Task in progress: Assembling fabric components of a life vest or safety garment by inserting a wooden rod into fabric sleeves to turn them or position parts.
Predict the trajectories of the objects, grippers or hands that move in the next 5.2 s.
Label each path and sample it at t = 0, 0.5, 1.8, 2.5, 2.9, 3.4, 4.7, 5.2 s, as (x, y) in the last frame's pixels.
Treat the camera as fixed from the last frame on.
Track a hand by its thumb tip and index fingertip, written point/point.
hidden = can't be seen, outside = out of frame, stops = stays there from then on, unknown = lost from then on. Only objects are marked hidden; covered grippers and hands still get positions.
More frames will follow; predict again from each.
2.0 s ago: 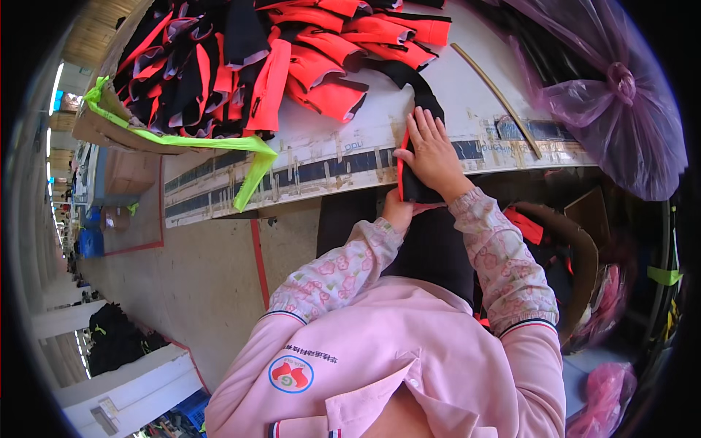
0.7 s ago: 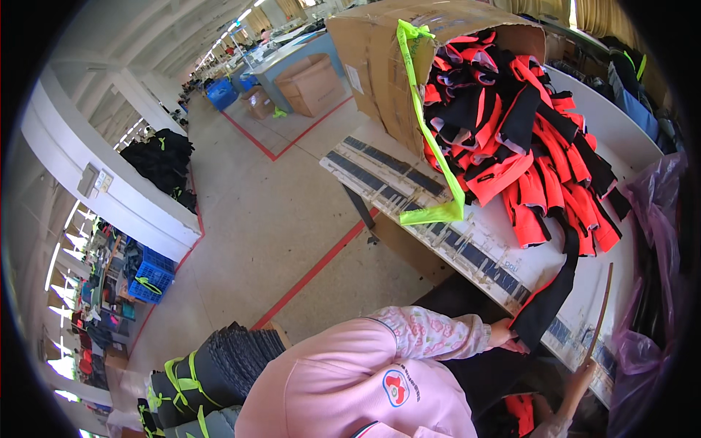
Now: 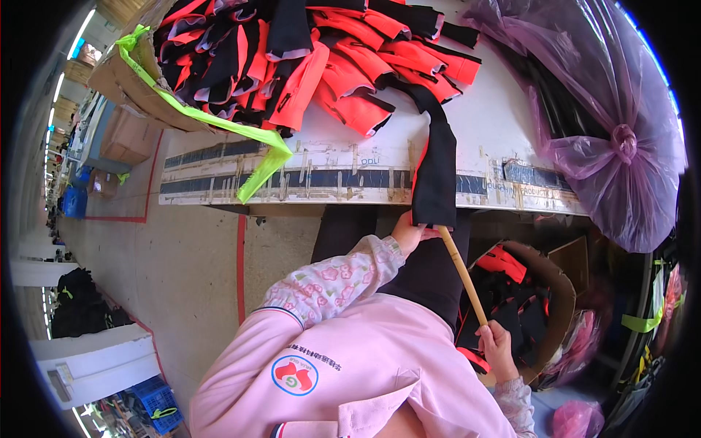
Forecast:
wooden rod: (464, 279) (446, 236) (436, 224) (518, 156) (512, 120) stops
black and orange fabric sleeve: (435, 172) (428, 174) (432, 170) (420, 155) (421, 157) (420, 155) (427, 159) (435, 163)
gray foam pad: hidden hidden hidden hidden (562, 114) (516, 142) (419, 224) (430, 229)
left hand: (431, 214)/(441, 214) (430, 219)/(437, 223) (430, 212)/(436, 217) (421, 198)/(427, 198) (420, 202)/(426, 205) (421, 200)/(429, 201) (418, 195)/(431, 194) (426, 210)/(433, 201)
right hand: (485, 327)/(482, 338) (450, 258)/(448, 275) (432, 234)/(424, 245) (536, 214)/(541, 212) (554, 138)/(555, 139) (537, 195)/(541, 172) (434, 243)/(430, 212) (447, 240)/(442, 216)

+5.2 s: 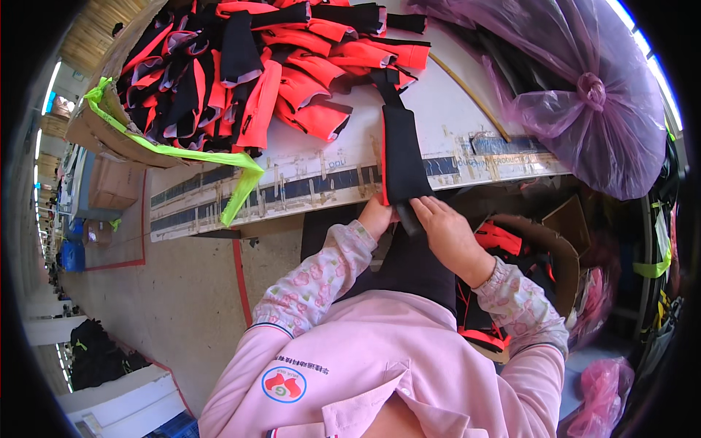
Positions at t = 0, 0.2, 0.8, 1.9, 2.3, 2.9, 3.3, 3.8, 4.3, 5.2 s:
black and orange fabric sleeve: (403, 153) (402, 159) (396, 160) (386, 157) (389, 158) (385, 160) (389, 171) (500, 229) (522, 286) hidden
black and orange fabric sleeve: (259, 105) (259, 105) (259, 105) (259, 105) (259, 105) (259, 105) (259, 105) (259, 105) (285, 103) (402, 177)
gray foam pad: (406, 217) (391, 219) hidden hidden hidden hidden hidden hidden hidden hidden
left hand: (403, 200)/(408, 190) (405, 210)/(409, 199) (401, 211)/(407, 203) (390, 208)/(394, 200) (394, 207)/(395, 201) (391, 206)/(396, 208) (394, 211)/(396, 212) (329, 162)/(315, 148) (282, 124)/(284, 121) (405, 236)/(405, 202)
right hand: (425, 225)/(415, 202) (408, 224)/(402, 206) (399, 208)/(395, 205) (388, 218)/(387, 217) (397, 217)/(385, 188) (392, 205)/(390, 181) (362, 153)/(374, 117) (516, 242)/(513, 217) (534, 287)/(540, 272) (422, 221)/(416, 182)

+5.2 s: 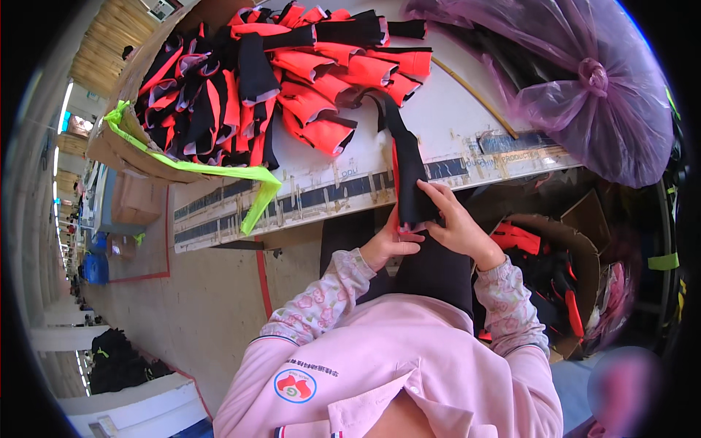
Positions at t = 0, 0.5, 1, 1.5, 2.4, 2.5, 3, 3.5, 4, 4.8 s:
black and orange fabric sleeve: (410, 181) (398, 175) (396, 164) (390, 148) (389, 130) (387, 130) (389, 144) (389, 156) (383, 150) (403, 165)
left hand: (417, 238)/(416, 206) (392, 212)/(406, 219) (393, 188)/(411, 193) (400, 165)/(405, 159) (403, 132)/(407, 145) (407, 132)/(406, 144) (403, 147)/(411, 160) (390, 176)/(398, 170) (391, 182)/(395, 176) (412, 200)/(410, 194)
right hand: (432, 223)/(424, 186) (424, 217)/(417, 186) (416, 180)/(413, 169) (410, 136)/(411, 135) (411, 109)/(403, 104) (410, 109)/(402, 105) (410, 134)/(400, 126) (416, 160)/(405, 149) (416, 168)/(403, 150) (427, 200)/(414, 163)

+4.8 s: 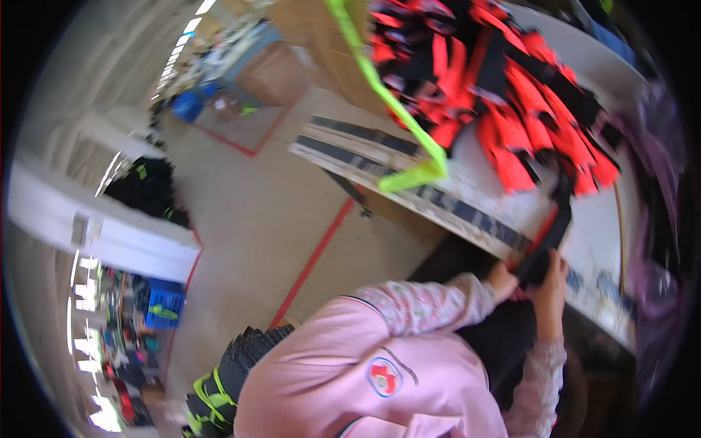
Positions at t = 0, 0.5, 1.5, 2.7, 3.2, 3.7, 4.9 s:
wooden rod: (621, 235) (621, 235) (621, 235) (611, 263) (520, 352) (529, 294) (540, 301)
black and orange fabric sleeve: (544, 243) (534, 239) (536, 243) (539, 247) (541, 251) (530, 242) (538, 244)
left hand: (523, 272)/(524, 265) (516, 268)/(521, 271) (519, 270)/(524, 271) (524, 274)/(531, 281) (523, 284)/(530, 288) (515, 296)/(525, 294) (528, 278)/(529, 288)
right hand: (536, 283)/(551, 248) (533, 281)/(545, 248) (515, 246)/(540, 222) (589, 319)/(587, 320) (510, 396)/(500, 407) (520, 314)/(509, 327) (522, 314)/(512, 318)

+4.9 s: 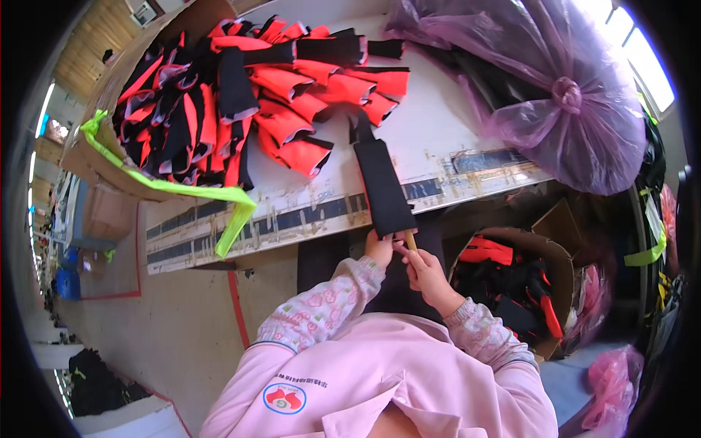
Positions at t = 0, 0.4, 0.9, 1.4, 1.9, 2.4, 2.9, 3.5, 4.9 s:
wooden rod: (409, 235) (411, 244) (407, 245) (410, 242) (455, 121) stops
black and orange fabric sleeve: (384, 187) (392, 187) (397, 191) (353, 168) (381, 176) (382, 177) (386, 168) (393, 168) (381, 181)
gray foam pad: hidden hidden hidden hidden hidden (472, 73) (454, 186) (409, 212) hidden
left hand: (397, 221)/(407, 226) (397, 223)/(404, 224) (404, 229)/(411, 232) (364, 199)/(376, 198) (388, 212)/(398, 214) (391, 214)/(399, 213) (393, 202)/(407, 202) (402, 205)/(412, 197) (385, 226)/(392, 220)
right hand: (415, 252)/(409, 262) (413, 276)/(404, 285) (408, 266)/(399, 276) (450, 275)/(451, 277) (491, 131)/(493, 127) (492, 128)/(487, 111) (496, 236)/(494, 220) (419, 258)/(402, 241) (383, 233)/(387, 233)

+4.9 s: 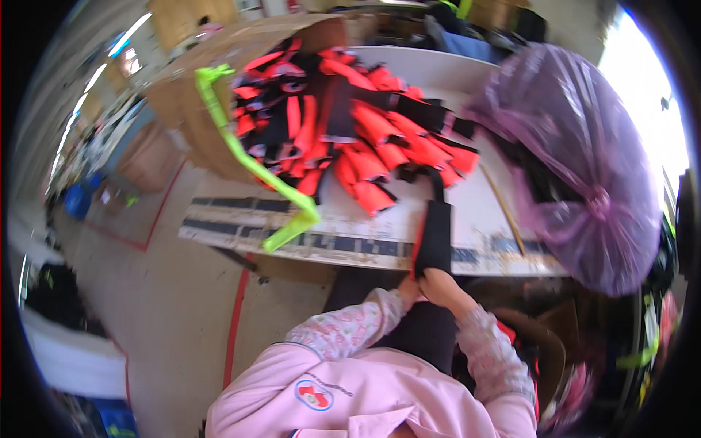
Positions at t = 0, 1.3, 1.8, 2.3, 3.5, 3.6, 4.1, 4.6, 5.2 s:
black and orange fabric sleeve: (434, 239) (431, 235) (433, 233) (429, 235) (522, 371) (518, 366) hidden hidden hidden
black and orange fabric sleeve: (369, 194) (369, 194) (369, 194) (369, 194) (379, 188) (379, 186) (428, 255) (424, 246) (423, 248)
left hand: (425, 278)/(431, 275) (443, 279)/(445, 277) (428, 258)/(437, 270) (432, 276)/(433, 272) (380, 204)/(372, 181) (376, 203)/(372, 184) (435, 294)/(428, 279) (411, 277)/(421, 269) (414, 278)/(415, 266)
right hand: (422, 282)/(425, 284) (439, 275)/(427, 257) (426, 281)/(430, 255) (421, 247)/(427, 221) (540, 394)/(550, 381) (526, 370)/(535, 358) (431, 294)/(445, 257) (441, 289)/(437, 264) (440, 284)/(436, 268)

